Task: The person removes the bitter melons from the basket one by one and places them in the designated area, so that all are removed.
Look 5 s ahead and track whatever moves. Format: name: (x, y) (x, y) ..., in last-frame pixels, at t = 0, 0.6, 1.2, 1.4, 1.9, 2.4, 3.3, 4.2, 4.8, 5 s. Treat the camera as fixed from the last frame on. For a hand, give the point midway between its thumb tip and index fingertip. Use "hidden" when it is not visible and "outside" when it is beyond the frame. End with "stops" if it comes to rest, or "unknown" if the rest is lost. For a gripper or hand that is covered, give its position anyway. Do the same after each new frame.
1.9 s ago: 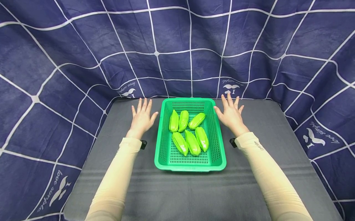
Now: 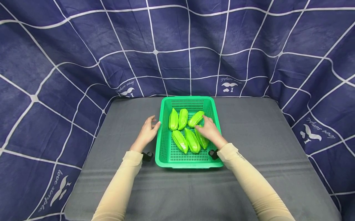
green bitter melon: (202, 139) (201, 137) (201, 137) (201, 136) (206, 123) (227, 111) (233, 124) stops
right hand: (199, 120) (199, 128) (200, 130) (201, 130) (205, 117) (228, 106) (234, 120) (234, 123) (234, 112) (230, 107)

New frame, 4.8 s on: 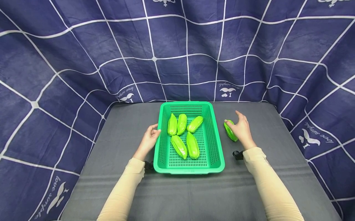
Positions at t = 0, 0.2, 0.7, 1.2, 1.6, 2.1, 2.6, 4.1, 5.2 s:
green bitter melon: (192, 145) (192, 145) (192, 145) (192, 145) (192, 145) (192, 145) (193, 146) (201, 124) (234, 115)
right hand: (232, 116) (228, 111) (208, 112) (192, 123) (190, 131) (190, 137) (190, 140) (199, 120) (236, 113)

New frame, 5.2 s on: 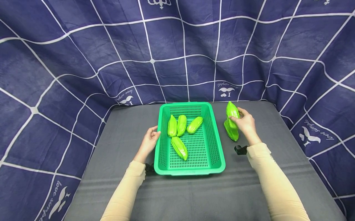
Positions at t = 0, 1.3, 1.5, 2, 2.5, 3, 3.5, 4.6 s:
green bitter melon: (233, 115) (242, 130) (242, 130) (242, 130) (243, 130) stops
right hand: (235, 112) (245, 127) (244, 128) (244, 128) (247, 128) (243, 117) (228, 108) (185, 123)

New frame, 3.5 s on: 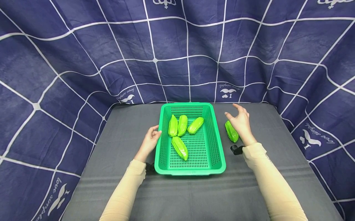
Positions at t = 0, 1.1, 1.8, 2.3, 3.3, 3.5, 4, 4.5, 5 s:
green bitter melon: (180, 148) (180, 148) (180, 148) (179, 148) (179, 145) (180, 139) (189, 126) (207, 116) (222, 115)
right hand: (230, 109) (186, 123) (175, 141) (176, 146) (176, 142) (177, 137) (188, 123) (207, 112) (224, 111)

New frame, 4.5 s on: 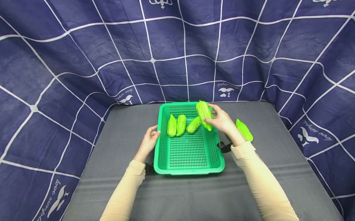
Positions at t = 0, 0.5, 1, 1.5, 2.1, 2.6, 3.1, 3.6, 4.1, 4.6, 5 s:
green bitter melon: (205, 115) (220, 114) (225, 120) (223, 130) (223, 134) stops
right hand: (205, 111) (222, 110) (227, 117) (224, 128) (223, 133) (225, 134) (226, 135) (227, 135) (227, 123) (214, 112) (203, 111)

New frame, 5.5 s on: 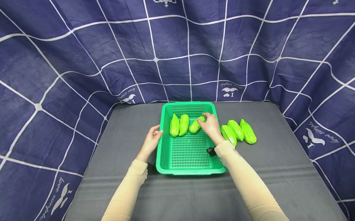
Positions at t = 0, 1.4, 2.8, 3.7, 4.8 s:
green bitter melon: (196, 125) (196, 124) (199, 125) (199, 118) (233, 125)
right hand: (199, 117) (195, 124) (201, 125) (200, 118) (237, 127)

